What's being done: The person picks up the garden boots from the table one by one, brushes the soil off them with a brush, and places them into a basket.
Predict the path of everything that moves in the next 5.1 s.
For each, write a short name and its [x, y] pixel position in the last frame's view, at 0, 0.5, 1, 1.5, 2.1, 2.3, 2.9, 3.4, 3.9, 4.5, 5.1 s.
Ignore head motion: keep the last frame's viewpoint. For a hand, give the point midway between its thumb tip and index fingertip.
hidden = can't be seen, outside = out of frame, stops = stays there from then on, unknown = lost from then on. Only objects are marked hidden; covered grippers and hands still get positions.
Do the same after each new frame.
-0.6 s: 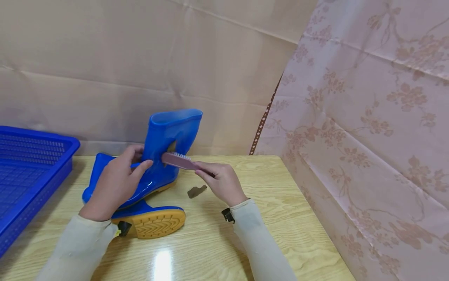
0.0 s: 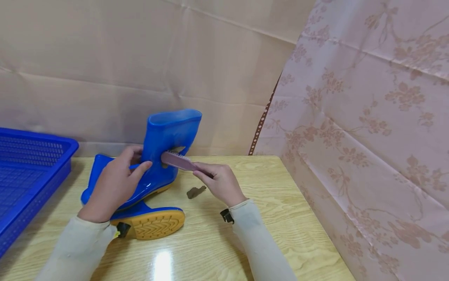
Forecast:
pink shoe brush: [187, 164] [191, 164] [193, 165] [188, 165] [193, 167] [194, 168] [197, 171] [202, 184] [202, 187] [218, 145] [215, 146]
brown soil patch: [175, 151] [178, 149] [181, 150] [178, 150] [181, 153] [182, 154] [185, 156] [193, 177] stops
right hand: [194, 169] [198, 169] [199, 170] [194, 170] [199, 173] [201, 173] [204, 176] [209, 188] [211, 192] [223, 162] [216, 160]

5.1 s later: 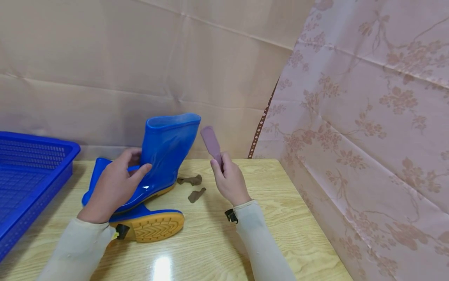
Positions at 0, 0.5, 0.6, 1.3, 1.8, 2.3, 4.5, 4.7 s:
blue rubber boot with yellow sole: [159, 166] [159, 166] [160, 166] [167, 161] [145, 152] [129, 148] hidden hidden
pink shoe brush: [215, 149] [210, 152] [212, 152] [225, 143] [221, 147] [216, 153] [212, 154] [211, 155]
left hand: [148, 157] [149, 157] [149, 158] [153, 147] [131, 134] [111, 129] unknown
right hand: [215, 163] [211, 161] [212, 160] [224, 155] [223, 159] [218, 162] [215, 164] [214, 164]

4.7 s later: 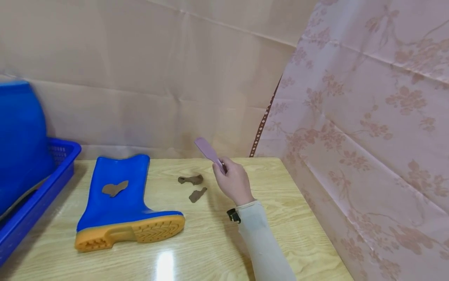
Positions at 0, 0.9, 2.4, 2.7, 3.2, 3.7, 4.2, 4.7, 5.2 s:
pink shoe brush: [212, 155] [211, 155] [199, 158] [197, 160] stops
right hand: [215, 165] [214, 164] [206, 170] stops

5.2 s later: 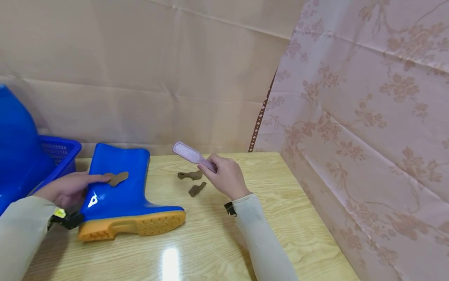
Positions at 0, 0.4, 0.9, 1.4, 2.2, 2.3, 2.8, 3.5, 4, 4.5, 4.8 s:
blue rubber boot with yellow sole: [121, 195] [111, 172] [128, 172] [123, 168] [119, 168] [119, 169] [115, 167] [116, 167] [114, 168] [122, 168] [124, 167]
pink shoe brush: [194, 157] [195, 156] [194, 157] [196, 156] [194, 155] [194, 155] [189, 155] [147, 175] [156, 173] stops
brown soil patch: [116, 179] [106, 157] [127, 172] [123, 168] [119, 170] [118, 170] [113, 168] [111, 175] [113, 170] [120, 176] [120, 176]
left hand: [108, 177] [100, 151] [119, 165] [105, 148] [105, 149] [104, 149] [97, 147] [108, 152] [101, 153] [125, 160] [124, 171]
right hand: [204, 168] [205, 168] [204, 168] [206, 168] [204, 162] [203, 162] [198, 162] [157, 179] [166, 176] stops

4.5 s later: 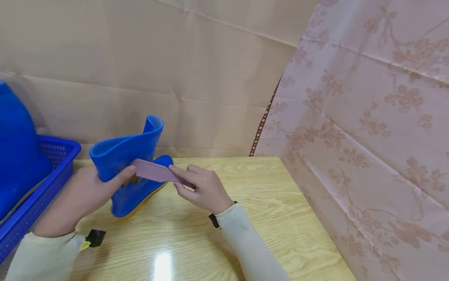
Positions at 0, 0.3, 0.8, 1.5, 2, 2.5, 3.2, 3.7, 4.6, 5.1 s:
pink shoe brush: [162, 174] [162, 175] [169, 171] [166, 173] [166, 174] [167, 174] [162, 178] [171, 175] stops
left hand: [128, 162] [127, 174] [125, 171] [129, 173] [130, 173] [128, 172] [135, 176] stops

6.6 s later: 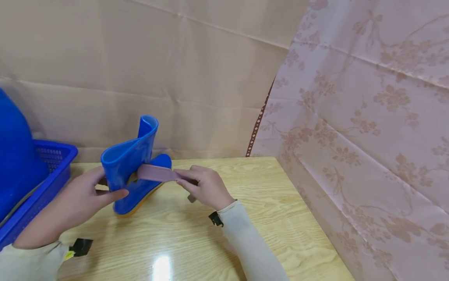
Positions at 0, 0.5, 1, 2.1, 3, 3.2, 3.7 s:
brown soil patch: [133, 178] [154, 184] [173, 190] stops
left hand: [129, 176] [131, 177] [130, 177] [130, 178] [128, 177] [129, 180] [115, 176]

